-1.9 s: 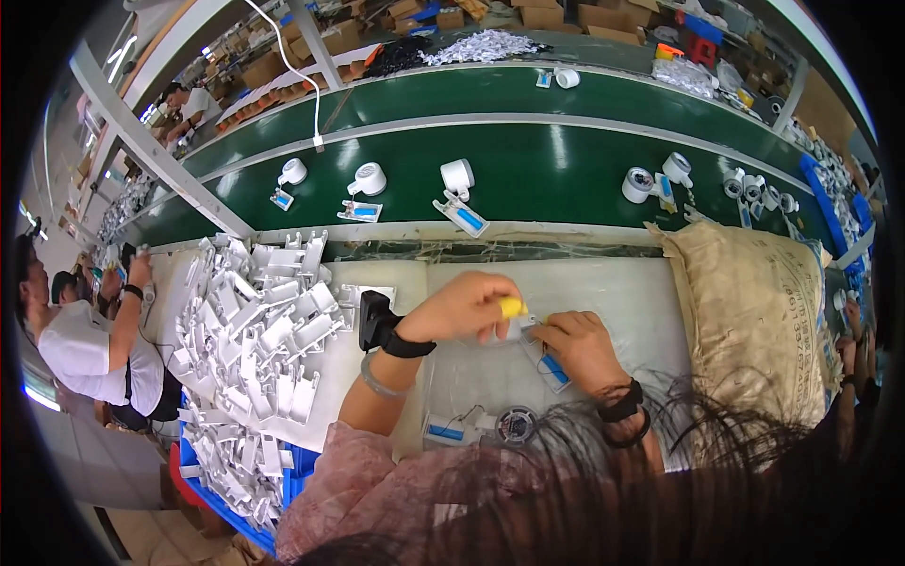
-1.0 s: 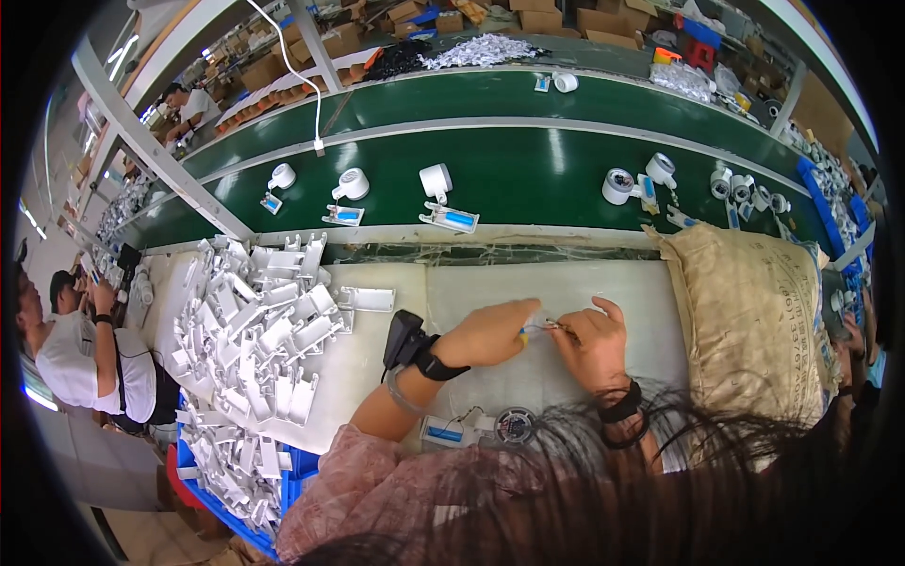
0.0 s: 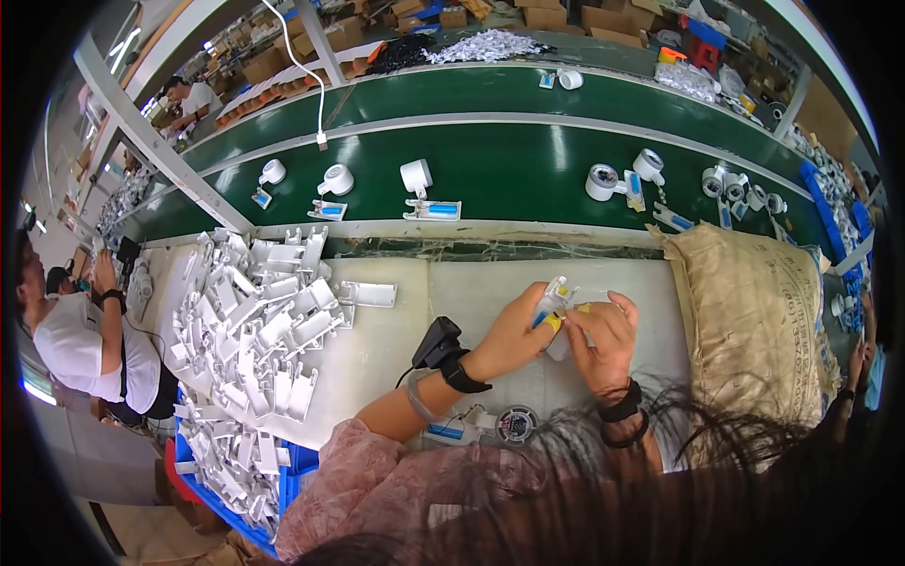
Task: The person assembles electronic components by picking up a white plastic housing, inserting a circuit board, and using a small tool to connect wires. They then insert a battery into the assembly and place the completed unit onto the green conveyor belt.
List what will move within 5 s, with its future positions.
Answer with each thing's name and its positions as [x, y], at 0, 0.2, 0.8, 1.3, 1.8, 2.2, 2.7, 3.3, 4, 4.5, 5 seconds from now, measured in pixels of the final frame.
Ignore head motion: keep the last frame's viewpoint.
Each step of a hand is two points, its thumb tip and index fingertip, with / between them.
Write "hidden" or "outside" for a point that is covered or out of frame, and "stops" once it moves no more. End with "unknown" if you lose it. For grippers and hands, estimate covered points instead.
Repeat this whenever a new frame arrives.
white mini fan assembly with blue battery: [557, 306] [557, 305] [548, 308] [545, 308] [538, 310] [539, 307] [544, 315] [524, 314] [508, 306] [505, 286] [469, 287]
left hand: [553, 320]/[559, 293] [553, 324]/[560, 296] [551, 326]/[559, 297] [551, 327]/[559, 299] [559, 323]/[562, 301] [555, 321]/[556, 303] [563, 324]/[561, 310] [560, 325]/[560, 311] [557, 330]/[555, 319] stops

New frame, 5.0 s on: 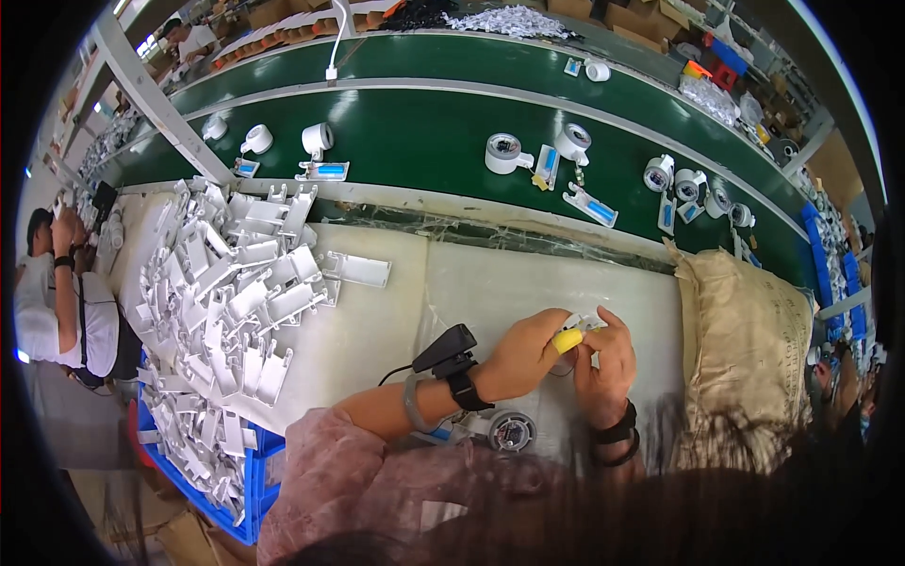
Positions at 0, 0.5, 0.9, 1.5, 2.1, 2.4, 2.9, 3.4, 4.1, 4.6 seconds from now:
white mini fan assembly with blue battery: [575, 328] [407, 350] [373, 126] [275, 125] stops
white mini fan assembly with blue battery: [516, 157] [516, 157] [492, 154] [471, 204] [463, 299] [450, 315] [438, 294] [448, 291] stops
left hand: [567, 341]/[569, 325] [523, 228]/[530, 235] [412, 146]/[391, 115] [494, 229]/[480, 184] [490, 288]/[496, 250] [475, 306]/[486, 286] [487, 285]/[495, 283] [473, 272]/[484, 263] [474, 307]/[496, 276] [493, 309]/[494, 275]
right hand: [577, 339]/[582, 337] [586, 288]/[596, 274] [530, 181]/[516, 171] [492, 191]/[495, 188] [521, 290]/[517, 286] [527, 292]/[523, 295] [515, 288]/[527, 274] [506, 285]/[510, 278] [505, 297]/[506, 294] [503, 299]/[503, 294]

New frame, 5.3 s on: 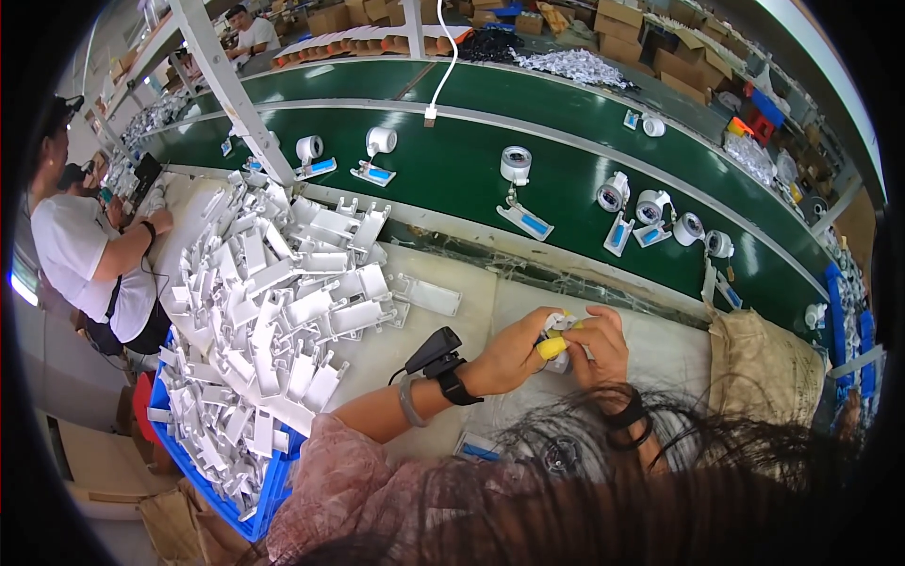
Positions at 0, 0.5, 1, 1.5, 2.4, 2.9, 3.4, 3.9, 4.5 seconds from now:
white mini fan assembly with blue battery: [556, 335] [535, 340] [438, 164] [370, 145] stops
white mini fan assembly with blue battery: [516, 178] [516, 178] [486, 178] [493, 245] [526, 278] [542, 309] stops
left hand: [553, 346]/[560, 314] [540, 315]/[548, 304] [467, 179]/[450, 151] [515, 253]/[527, 251] [530, 284]/[536, 277] [538, 319]/[547, 293] [538, 324]/[544, 290] [543, 326]/[554, 295] [538, 308]/[541, 302]
right hand: [565, 342]/[567, 337] [559, 329]/[563, 322] [514, 230]/[525, 200] [537, 283]/[548, 255] [555, 315]/[553, 312] stops

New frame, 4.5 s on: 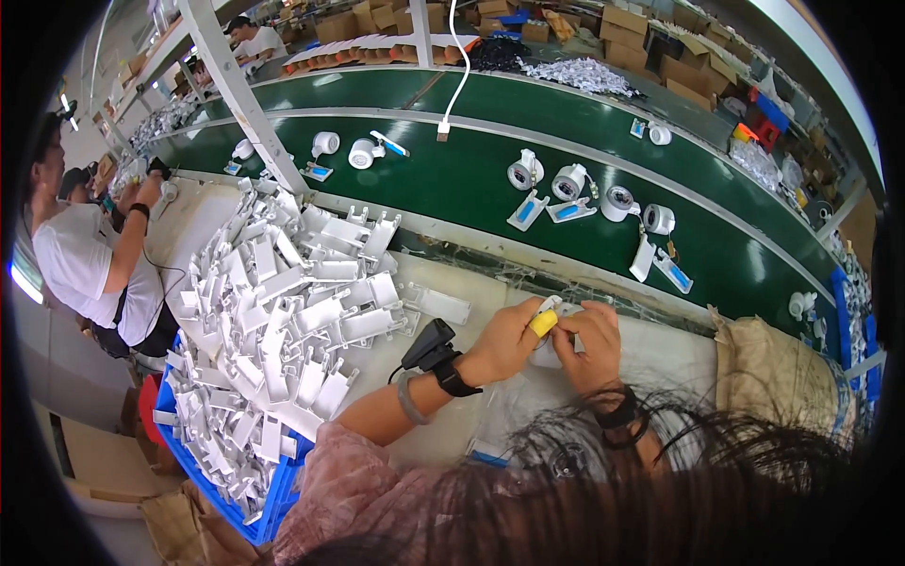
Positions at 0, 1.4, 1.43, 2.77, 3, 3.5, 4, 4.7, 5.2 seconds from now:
white mini fan assembly with blue battery: [553, 318] [345, 144] stops
white mini fan assembly with blue battery: [526, 183] [514, 253] [511, 262] [522, 299] [521, 298] [521, 300] [521, 302] [519, 297] [455, 215]
left hand: [546, 317]/[549, 312] [491, 276]/[486, 253] [491, 281]/[488, 259] [524, 312]/[529, 289] [523, 315]/[531, 288] [525, 317]/[531, 289] [532, 315]/[535, 286] [515, 280]/[520, 272] [435, 158]/[427, 142]
right hand: [559, 327]/[562, 324] [516, 287]/[523, 277] [519, 297]/[526, 286] [544, 312]/[544, 306] [544, 311]/[547, 306] [544, 312]/[546, 305] [544, 313]/[547, 307] [544, 308]/[546, 299] [566, 273]/[566, 257]

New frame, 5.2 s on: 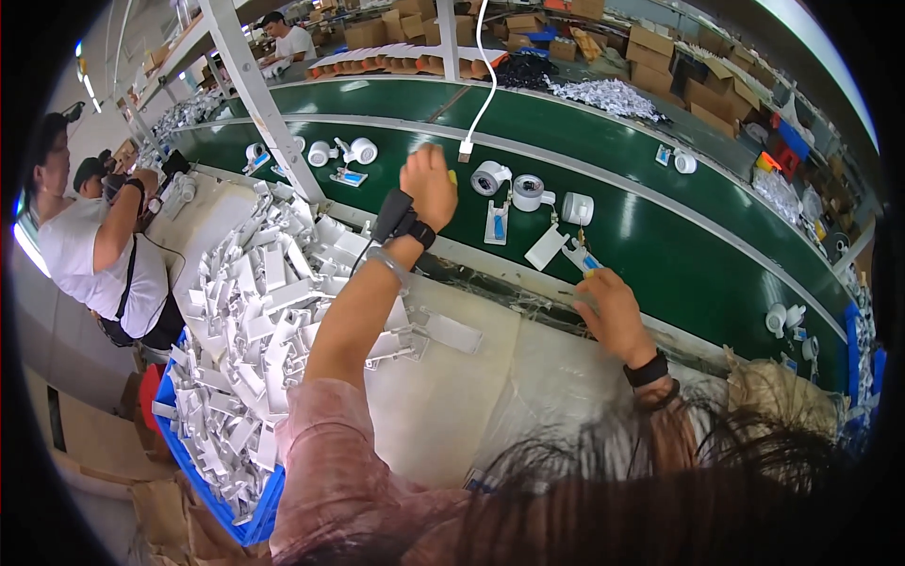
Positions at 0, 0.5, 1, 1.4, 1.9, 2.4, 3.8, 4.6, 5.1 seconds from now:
white mini fan assembly with blue battery: [412, 237] [346, 164] stops
white mini fan assembly with blue battery: [492, 188] [485, 180] [515, 325] [532, 375] [557, 370] [541, 345] [547, 349] [550, 352] [545, 346]
left hand: [457, 176]/[449, 158] [493, 211]/[484, 195] [526, 337]/[544, 290] [511, 381]/[532, 349] [532, 335]/[539, 298] [542, 331]/[556, 322] [549, 353]/[563, 334] [555, 356]/[565, 330] [551, 343]/[558, 329]
right hand: [583, 305]/[584, 289] [512, 272]/[513, 251] [541, 330]/[537, 301] [558, 383]/[560, 367] [558, 379]/[555, 370] [580, 341]/[582, 336] [568, 353]/[570, 348] stops

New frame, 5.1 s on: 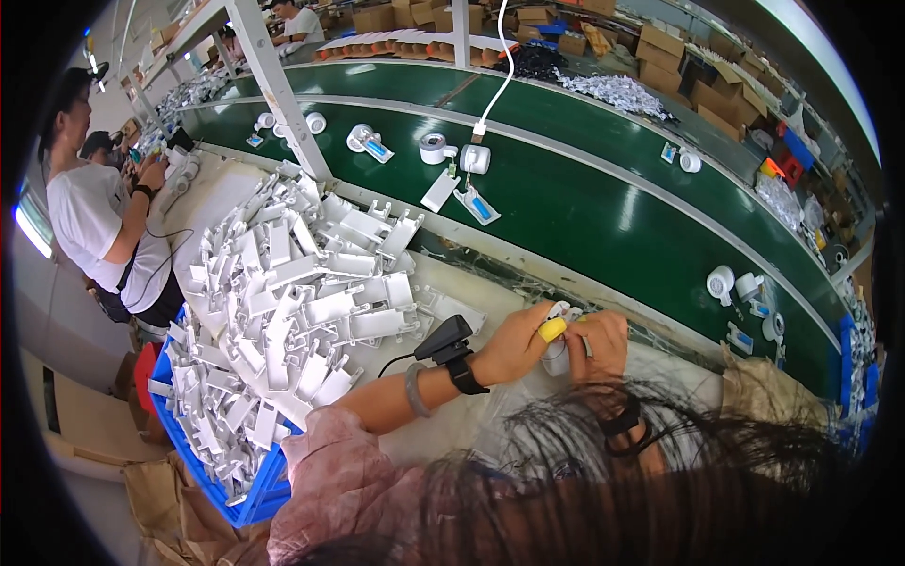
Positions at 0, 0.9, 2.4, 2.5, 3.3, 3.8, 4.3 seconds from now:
white mini fan assembly with blue battery: [557, 324] [576, 198] stops
white mini fan assembly with blue battery: [438, 156] [454, 171] [608, 309] [604, 308] [577, 303] [581, 304] [582, 310]
white mini fan assembly with blue battery: [475, 170] [490, 187] [559, 370] stops
left hand: [553, 329]/[560, 315] [497, 207]/[494, 200] [561, 292]/[570, 292] [558, 291]/[568, 289] [555, 298]/[566, 289] [566, 321]/[574, 290] [565, 327]/[573, 297]
right hand: [569, 334]/[571, 331] [585, 284]/[586, 274] [577, 323]/[577, 314] [578, 324]/[576, 317] [588, 303]/[589, 293] [581, 317]/[585, 311] [582, 322]/[585, 314]

